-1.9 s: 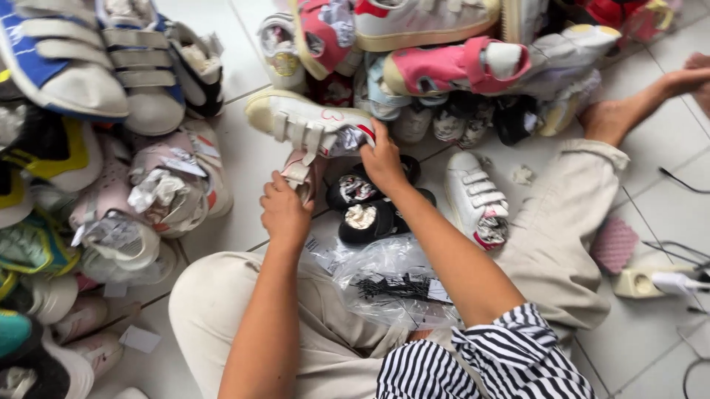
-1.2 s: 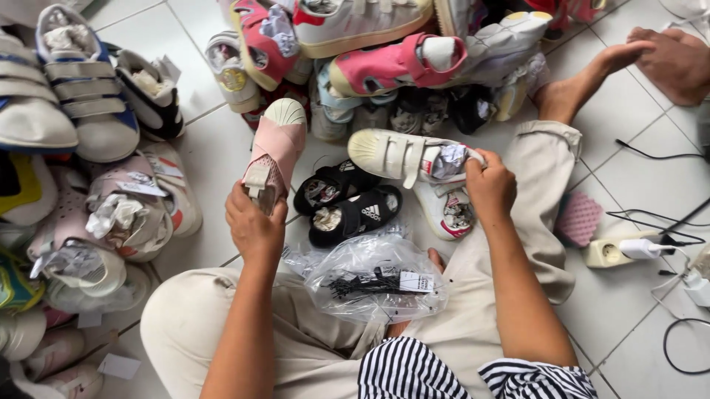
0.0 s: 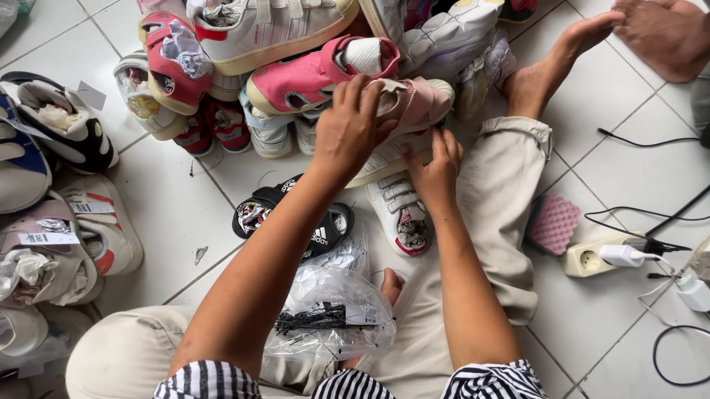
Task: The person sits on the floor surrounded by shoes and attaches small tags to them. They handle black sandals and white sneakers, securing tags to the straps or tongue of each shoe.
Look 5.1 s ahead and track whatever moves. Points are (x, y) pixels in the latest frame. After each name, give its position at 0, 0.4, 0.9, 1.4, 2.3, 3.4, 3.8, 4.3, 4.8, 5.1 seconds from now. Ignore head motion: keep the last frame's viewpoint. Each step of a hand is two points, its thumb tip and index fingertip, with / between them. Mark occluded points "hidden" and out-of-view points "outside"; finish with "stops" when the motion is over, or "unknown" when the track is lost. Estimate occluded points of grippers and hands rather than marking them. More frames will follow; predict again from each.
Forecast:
pale pink slip-on sneaker: (405, 107) (424, 111) (408, 112) stops
black Adidas sandal: (270, 208) (270, 208) (270, 208) (270, 208) (269, 198) (223, 221) (226, 226) stops
black Adidas sandal: (318, 232) (318, 232) (318, 232) (318, 232) (318, 232) (262, 225) stops
clear plastic bag: (331, 314) (331, 314) (331, 314) (319, 309) (325, 307) (315, 310) (328, 295) (317, 269) (318, 249) (314, 264)
bundle of black tag fasteners: (313, 319) (313, 319) (313, 319) (313, 319) (313, 319) (313, 319) (330, 291) (329, 277) (324, 274) (321, 273)
left hand: (391, 125)/(379, 82) (377, 153)/(390, 97) (343, 181)/(351, 139) (264, 252)/(235, 218) (277, 235)/(266, 228) (264, 250)/(240, 242) (298, 263)/(291, 246) (287, 241)/(276, 221) (283, 242)/(272, 222) (279, 236)/(287, 241)
right hand: (403, 146)/(430, 124) (414, 142)/(435, 125) (417, 167)/(440, 149) (304, 296)/(300, 270) (328, 244)/(341, 241) (336, 277)/(335, 245) (384, 240)/(382, 239) (351, 242)/(368, 206) (331, 231)/(341, 225) (333, 285)/(330, 272)

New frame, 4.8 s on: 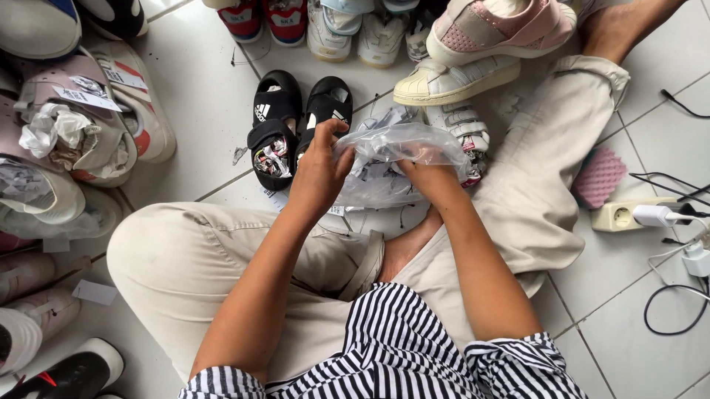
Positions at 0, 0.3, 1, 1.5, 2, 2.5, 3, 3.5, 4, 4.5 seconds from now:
clear plastic bag: (394, 164) (391, 178) (396, 181) stops
bundle of black tag fasteners: (381, 196) (375, 195) (382, 178) (388, 177) (390, 184) (376, 182) (379, 190) (385, 214) stops
single black tag fastener: hidden hidden hidden hidden hidden (361, 153) (370, 172) (402, 165) (408, 170) (352, 196)
left hand: (351, 153)/(342, 129) (340, 148)/(351, 155) (364, 174)/(365, 162) (366, 160)/(364, 159) (382, 168)/(381, 165) (348, 145)/(349, 147) (361, 153)/(363, 148) (383, 168)/(378, 146) (382, 202)/(388, 180) (334, 180)/(345, 183)
right hand: (394, 153)/(399, 149) (389, 208)/(382, 195) (397, 175)/(394, 168) (414, 157)/(412, 153) (401, 166)/(399, 162) (392, 178)/(390, 172) (391, 187)/(391, 178) (414, 159)/(411, 156) (417, 165)/(408, 163) (363, 245)/(359, 243)

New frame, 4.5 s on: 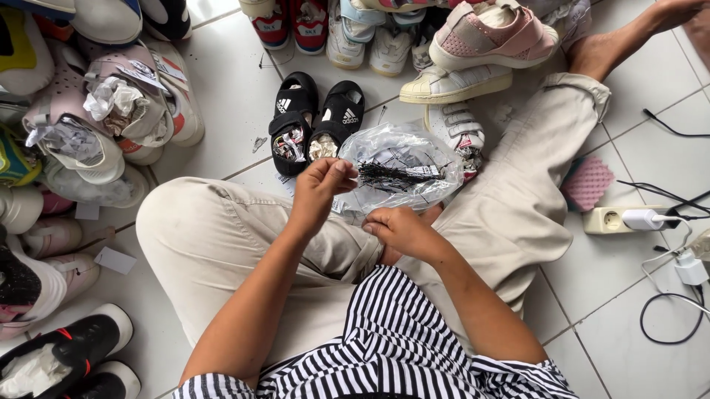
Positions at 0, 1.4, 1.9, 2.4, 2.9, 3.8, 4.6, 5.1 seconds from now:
single black tag fastener: (357, 177) hidden hidden (365, 183) (372, 176) (397, 187) (393, 183) (381, 184)
small white paper tag: hidden hidden (381, 178) (382, 179) (374, 193) (381, 207) (383, 192) (383, 198)
left hand: (341, 161)/(351, 166) (354, 181)/(348, 157) (364, 185)/(363, 167) (365, 175)/(373, 185) (366, 179)/(371, 185) (377, 192)/(382, 197) (367, 183)/(370, 183) (375, 189)/(378, 183)
right hand: (365, 225)/(361, 225) (374, 170)/(370, 165) (390, 180)/(389, 176) (399, 182)/(393, 185) (392, 187)/(389, 175) (438, 161)/(429, 166) (441, 182)/(442, 172) (394, 188)/(386, 179)

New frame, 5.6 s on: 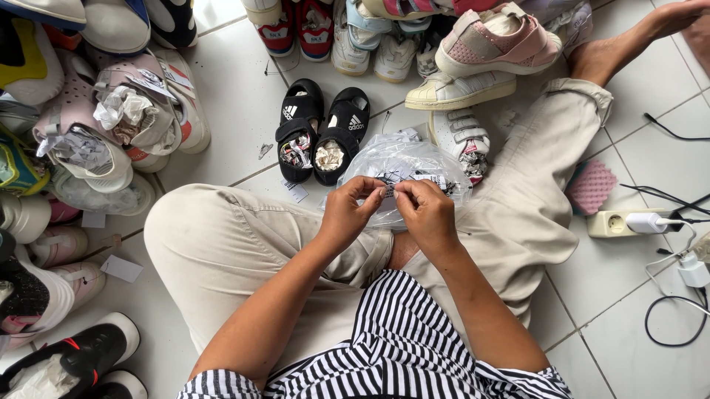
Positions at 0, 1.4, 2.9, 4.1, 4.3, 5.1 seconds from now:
single black tag fastener: (389, 190) (387, 194) (317, 134) (310, 120) stops
left hand: (383, 190)/(385, 185) (385, 194)/(386, 187) (300, 131)/(300, 135) (297, 137)/(292, 119) (289, 136)/(289, 121) (294, 138)/(299, 139)
right hand: (398, 190)/(397, 187) (390, 198)/(388, 190) (342, 136)/(331, 133) (330, 108)/(331, 114) (327, 107)/(330, 115) (324, 114)/(327, 119)

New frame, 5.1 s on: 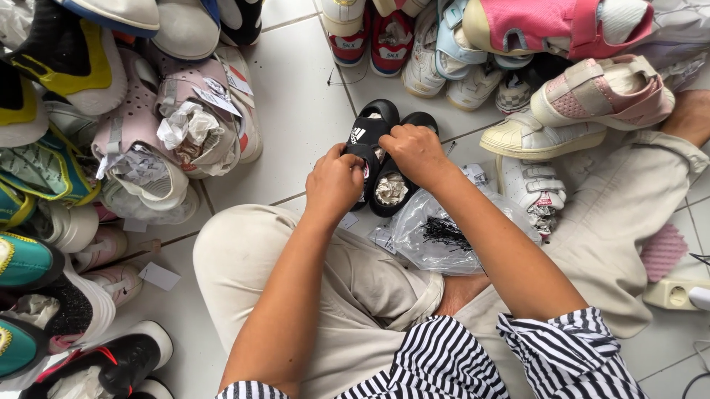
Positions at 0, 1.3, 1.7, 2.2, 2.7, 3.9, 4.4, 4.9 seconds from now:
left hand: (356, 168)/(361, 169) (358, 159)/(361, 154) (352, 153)/(358, 154) (354, 158)/(356, 162) (355, 158)/(357, 153) (357, 163)/(357, 167) (341, 165)/(347, 161) (362, 170)/(356, 172)
right hand: (388, 142)/(391, 148) (374, 143)/(370, 143) (374, 152)/(372, 155) (373, 152)/(370, 153) (373, 147)/(368, 147) (377, 150)/(373, 151) stops

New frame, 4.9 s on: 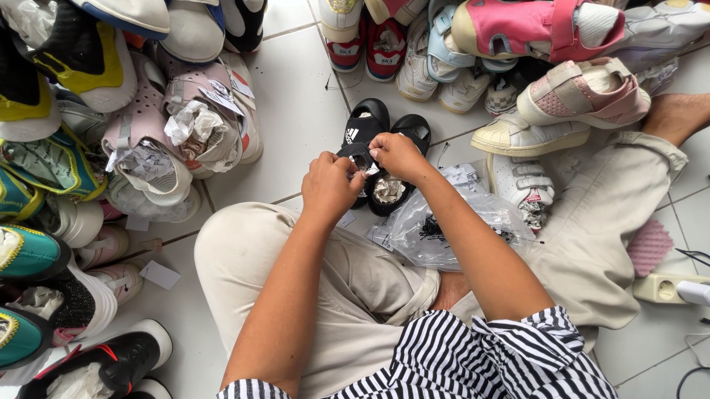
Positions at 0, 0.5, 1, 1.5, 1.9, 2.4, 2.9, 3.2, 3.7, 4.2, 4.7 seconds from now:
single black tag fastener: (367, 163) hidden hidden hidden (376, 149) (373, 143) stops
left hand: (358, 173)/(352, 175) (360, 178)/(357, 179) (363, 177)/(356, 173) (359, 168)/(356, 167) (369, 155)/(364, 162) (364, 134)/(368, 143) (368, 144)/(369, 142) (371, 145)/(375, 141) (370, 148)/(366, 140) stops
right hand: (372, 154)/(369, 156) (374, 153)/(371, 155) (375, 152)/(372, 155) (376, 150)/(374, 151) (388, 147)/(384, 141) (387, 151)/(377, 145) (375, 146)/(376, 138) (380, 142)/(377, 136) (380, 142)/(376, 137) (377, 140)/(373, 141) (375, 141)/(377, 146)

